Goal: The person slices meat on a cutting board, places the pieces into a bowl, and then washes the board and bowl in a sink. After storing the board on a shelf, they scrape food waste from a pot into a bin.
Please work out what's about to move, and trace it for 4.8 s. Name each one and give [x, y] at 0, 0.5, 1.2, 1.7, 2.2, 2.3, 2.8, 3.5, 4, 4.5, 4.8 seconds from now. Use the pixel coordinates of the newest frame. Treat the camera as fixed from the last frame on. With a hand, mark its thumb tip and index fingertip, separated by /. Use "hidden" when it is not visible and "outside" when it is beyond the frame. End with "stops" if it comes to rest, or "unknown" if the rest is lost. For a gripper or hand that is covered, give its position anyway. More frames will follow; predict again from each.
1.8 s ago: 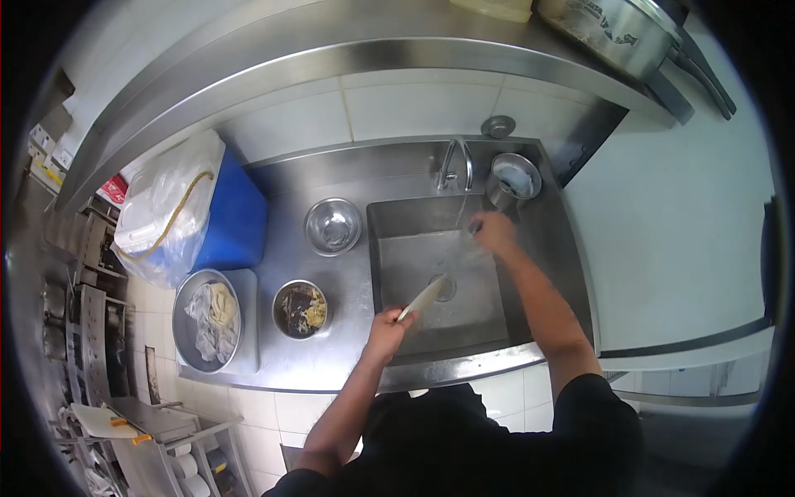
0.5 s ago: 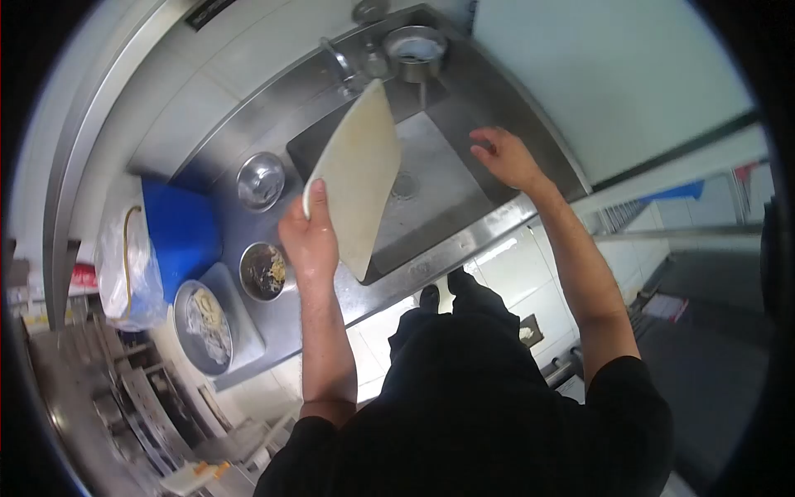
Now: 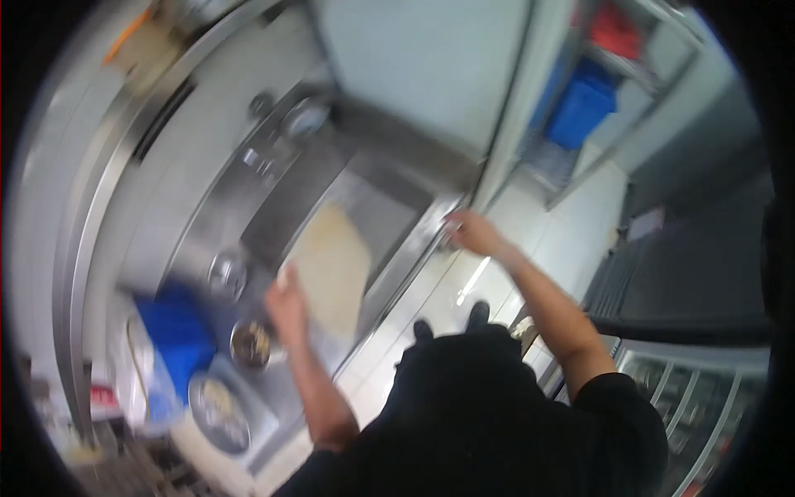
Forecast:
white plastic cutting board: [329, 270] [574, 225] [697, 190] [709, 132] [710, 90] [708, 83] hidden hidden hidden hidden hidden
left hand: [289, 265]/[295, 284] [566, 183]/[558, 193] [644, 101]/[638, 102] unknown
right hand: [447, 234]/[445, 224] [608, 253]/[593, 241] [692, 240]/[690, 231] [709, 176]/[708, 171] [723, 138]/[720, 130] [725, 132]/[722, 124] unknown

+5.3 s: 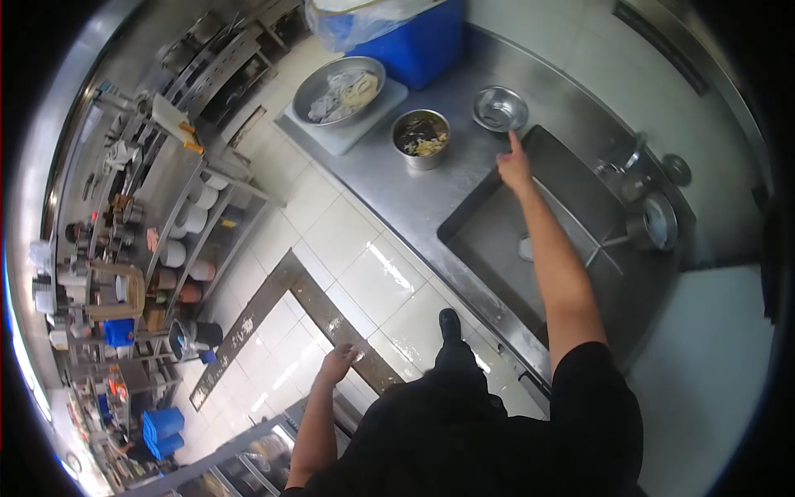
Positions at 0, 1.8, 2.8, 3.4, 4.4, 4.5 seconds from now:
small steel pot: [420, 138] hidden [143, 334] [147, 360] [162, 345] [161, 343]

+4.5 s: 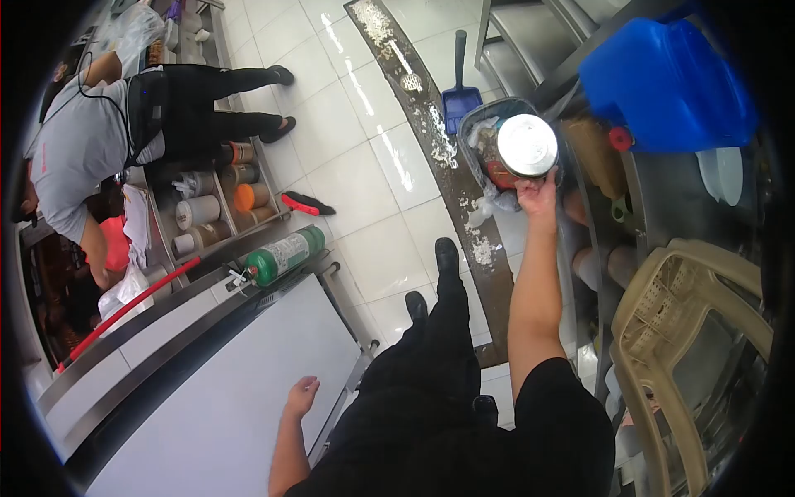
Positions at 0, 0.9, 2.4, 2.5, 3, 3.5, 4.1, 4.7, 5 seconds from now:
small steel pot: [527, 147] [521, 181] [480, 163] [482, 165] [489, 164] [492, 176] [505, 156] [501, 161] [508, 174]
left hand: [318, 381]/[314, 378] [324, 354]/[322, 350] [460, 158]/[446, 138] [463, 154]/[448, 138] [469, 175]/[469, 171] [464, 176]/[456, 146] [476, 159]/[472, 141] [472, 169]/[469, 153] [486, 186]/[489, 182]
right hand: [555, 166]/[533, 164] [541, 201]/[523, 199] [500, 199]/[492, 182] [494, 204]/[488, 188] [471, 197]/[469, 189] [515, 209]/[504, 189] [494, 200]/[487, 172] [515, 179]/[514, 162] [509, 158]/[506, 151]

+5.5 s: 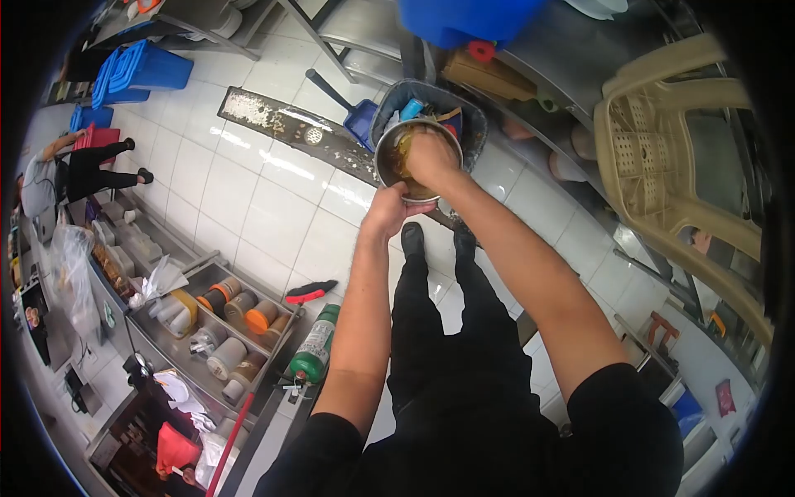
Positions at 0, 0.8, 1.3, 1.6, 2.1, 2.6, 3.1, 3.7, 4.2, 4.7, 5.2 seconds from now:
small steel pot: [417, 159] [420, 143] [416, 122] [401, 122] [425, 120] [399, 106] [427, 119] [420, 117] [412, 109] [398, 114] [386, 132]
left hand: [409, 185]/[422, 183] [404, 164]/[403, 142] [400, 157]/[368, 125] [391, 160]/[361, 128] [402, 147]/[375, 108] [393, 130]/[364, 107] [407, 143]/[392, 105] [404, 135]/[378, 109] [398, 131]/[373, 103] [391, 133]/[368, 116] [392, 149]/[395, 138]
right hand: [410, 158]/[410, 144] [403, 151]/[398, 139] [418, 140]/[417, 129] [421, 134]/[418, 125] [410, 144]/[405, 124] [435, 137]/[423, 118] [413, 151]/[403, 136] [429, 140]/[425, 129] [441, 149]/[434, 137] [458, 154]/[451, 139] [456, 146]/[451, 139]

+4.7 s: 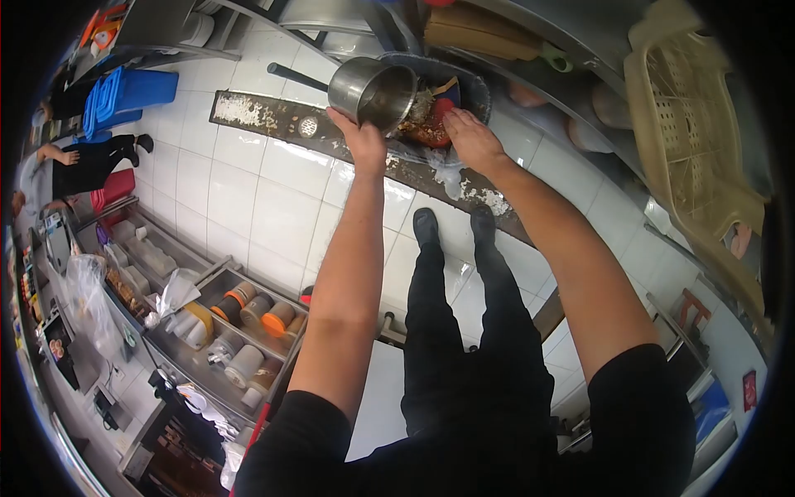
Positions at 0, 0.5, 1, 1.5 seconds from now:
small steel pot: [373, 96] [363, 119] [388, 147] [498, 260]
left hand: [367, 121]/[339, 104] [371, 140]/[376, 124] [392, 171]/[395, 158] [485, 285]/[489, 256]
right hand: [455, 134]/[444, 117] [450, 125]/[443, 117] [524, 216]/[525, 199] [592, 401]/[597, 394]

